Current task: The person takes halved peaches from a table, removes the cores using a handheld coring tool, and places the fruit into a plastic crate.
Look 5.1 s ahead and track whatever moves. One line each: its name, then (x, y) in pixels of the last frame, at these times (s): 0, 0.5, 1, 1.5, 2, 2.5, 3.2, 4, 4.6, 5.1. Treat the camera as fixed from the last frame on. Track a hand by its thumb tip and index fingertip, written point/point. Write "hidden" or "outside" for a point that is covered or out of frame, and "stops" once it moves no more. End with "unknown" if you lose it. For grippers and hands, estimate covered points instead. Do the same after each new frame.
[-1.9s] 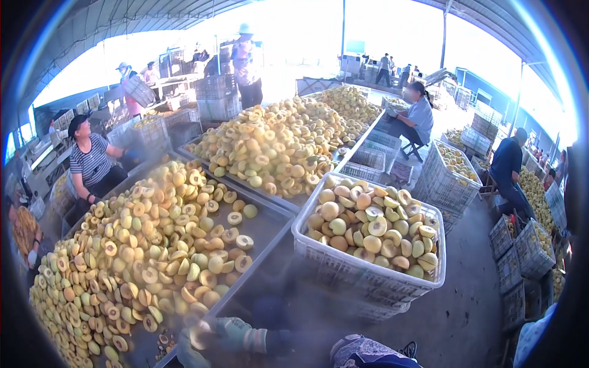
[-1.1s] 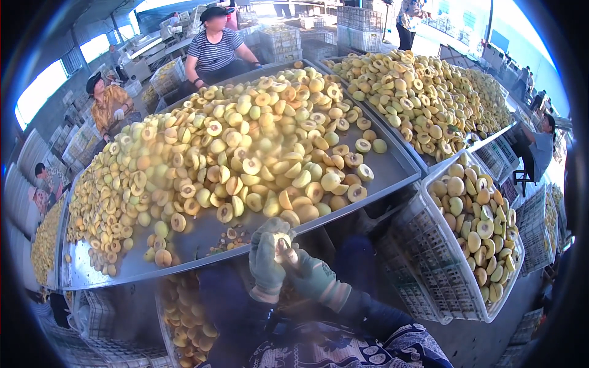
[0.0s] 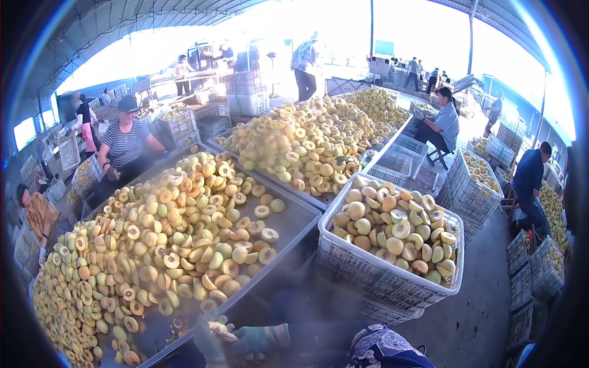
metal coring tool: (227, 336) (228, 340) (230, 337) (232, 334) hidden hidden (239, 314) (241, 326) (238, 331) (226, 337)
yellow peach half: (166, 306) (166, 306) (166, 306) (166, 306) (171, 298) (205, 308) (210, 314) (225, 324) (230, 324) (215, 329)
left hand: (204, 316)/(212, 313) (202, 321)/(213, 317) (208, 325)/(202, 314) (146, 359)/(139, 359) (178, 299)/(165, 295) (199, 300)/(203, 294) (201, 309)/(205, 294) (217, 310)/(230, 302) (213, 312)/(226, 310) (197, 319)/(199, 316)
right hand: (225, 349)/(230, 354) (232, 356)/(230, 356) (225, 344)/(224, 353) (228, 348)/(233, 349) (223, 333)/(225, 344) (220, 308)/(216, 323) (233, 322)/(230, 318) (233, 328)/(228, 331) (233, 336)/(226, 343) (235, 345)/(238, 356)

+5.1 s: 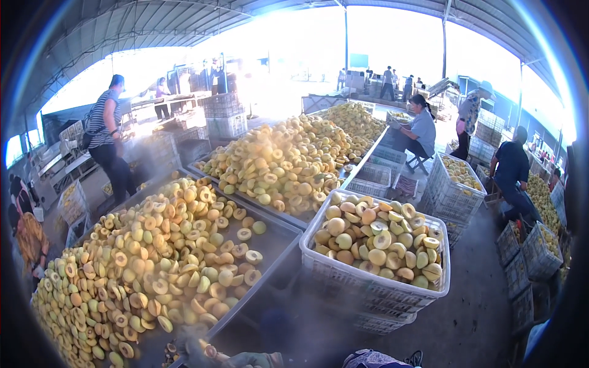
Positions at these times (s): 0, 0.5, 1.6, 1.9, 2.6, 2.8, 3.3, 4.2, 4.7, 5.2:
metal coring tool: (219, 357) (223, 357) (237, 346) (226, 314) (219, 347) (223, 347) (236, 343) (231, 350) (226, 350) hidden
yellow peach half: hidden hidden (192, 313) (203, 323) (208, 345) (211, 344) (225, 340) (222, 345) (220, 343) (214, 346)
left hand: (190, 342)/(191, 339) (148, 350)/(137, 348) (198, 313)/(188, 314) (206, 331)/(198, 316) (184, 335)/(195, 325) (188, 335)/(200, 327) (215, 329)/(220, 323) (217, 335)/(223, 335) (211, 336)/(217, 329) (209, 336)/(207, 328)
right hand: (229, 364)/outside outside (236, 355)/(232, 353) (222, 325)/(222, 333) (218, 358)/(214, 348) (223, 357)/(226, 350) (230, 340)/(222, 348) (226, 354)/(224, 357) (223, 359)/(222, 360) (228, 361)/outside

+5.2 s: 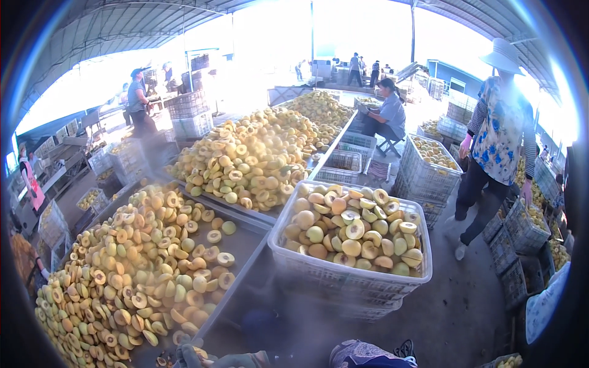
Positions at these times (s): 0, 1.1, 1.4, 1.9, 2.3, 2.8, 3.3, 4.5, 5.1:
metal coring tool: hidden (217, 362) (206, 342) (209, 336) (207, 354) (218, 357) (222, 359) (220, 362) (206, 367)
yellow peach half: (151, 337) (151, 339) (167, 345) (199, 345) (197, 352) (206, 354) (211, 354) (214, 354) (203, 358)
left hand: (193, 346)/(189, 338) (161, 339)/(150, 335) (176, 350)/(168, 341) (183, 342)/(178, 329) (177, 351)/(176, 337) (188, 345)/(195, 339) (195, 344)/(202, 340) (200, 347)/(203, 338) (183, 351)/(180, 345)
right hand: outside outside (197, 344)/(200, 353) (201, 346)/(198, 345) (208, 367)/(209, 358) (220, 366)/(216, 362) (220, 366)/outside outside outside

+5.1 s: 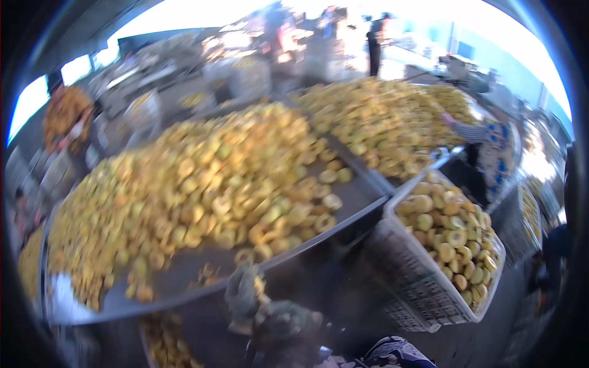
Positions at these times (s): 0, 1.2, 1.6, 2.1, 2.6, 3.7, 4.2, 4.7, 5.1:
metal coring tool: (262, 298) (287, 273) (274, 269) (265, 293) (266, 297) (267, 299) (269, 302) (272, 302) (257, 299)
yellow peach half: (244, 258) (250, 260) (261, 268) (254, 287) (257, 290) (263, 294) (264, 292) (261, 290) hidden
left hand: (246, 271)/(246, 264) (259, 265)/(253, 254) (254, 272)/(254, 254) (242, 273)/(251, 264) (243, 276)/(254, 269) (255, 275)/(260, 273) (254, 275)/(263, 270) (254, 275)/(252, 265) (171, 280)/(164, 273)
right hand: (267, 308)/(261, 319) (275, 279)/(274, 283) (261, 281)/(256, 281) (257, 310)/(257, 297) (256, 308)/(249, 303) (258, 311)/(255, 311) (266, 313)/(267, 321) (271, 310)/(270, 323) (254, 312)/(257, 318)

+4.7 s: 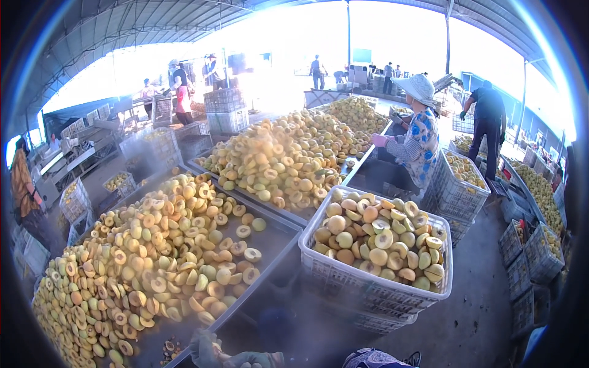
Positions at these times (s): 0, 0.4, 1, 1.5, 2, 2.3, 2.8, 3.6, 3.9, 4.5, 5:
metal coring tool: (224, 358) (219, 359) (229, 345) (225, 347) (227, 314) (225, 340) (223, 348) (224, 349) (222, 353) stops
yellow peach half: hidden hidden hidden (183, 324) (210, 327) (206, 341) (211, 348) stops
left hand: (204, 340)/(201, 332) (145, 363)/(136, 358) (189, 321)/(167, 313) (189, 328)/(177, 320) (218, 331)/(206, 313) (186, 332)/(197, 324) (189, 338)/(199, 324) (192, 343)/(194, 329) stops
right hand: (227, 365)/outside outside (219, 362)/(225, 365) (220, 358)/(224, 362) (225, 318)/(221, 328) (215, 345)/(214, 345) (219, 362)/(219, 356) (225, 364)/(226, 357) outside/(218, 363) outside (216, 364)/(214, 366)

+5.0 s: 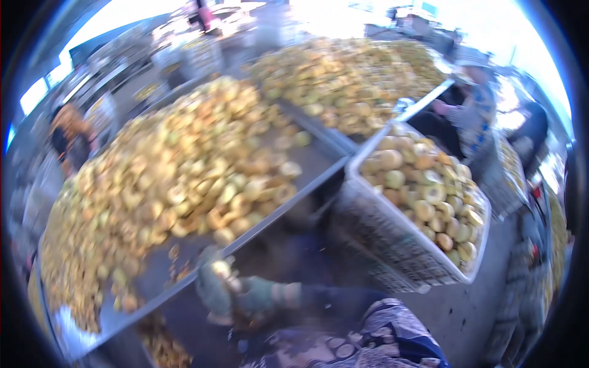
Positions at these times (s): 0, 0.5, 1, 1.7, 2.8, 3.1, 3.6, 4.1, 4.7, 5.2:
metal coring tool: (234, 283) (234, 287) (233, 286) (234, 291) (259, 256) (253, 232) (231, 268) (234, 276) (248, 276) (241, 288)
yellow peach half: (224, 236) (224, 236) (224, 236) (224, 236) (226, 235) (221, 237) (211, 270) (218, 278) (232, 274) (230, 282)
left hand: (208, 265)/(210, 250) (208, 259)/(210, 248) (215, 260)/(218, 250) (205, 263)/(203, 248) (238, 240)/(221, 237) (228, 238)/(224, 239) (192, 263)/(207, 245) (206, 269)/(217, 255) (218, 263)/(230, 252) (218, 267)/(231, 260)
right hand: (225, 294)/(223, 294) (224, 300)/(224, 306) (225, 293)/(226, 296) (226, 311)/(223, 315) (251, 269)/(252, 271) (245, 243)/(245, 241) (227, 278)/(225, 272) (243, 298)/(241, 281) (248, 291)/(243, 281) (242, 306)/(239, 303)

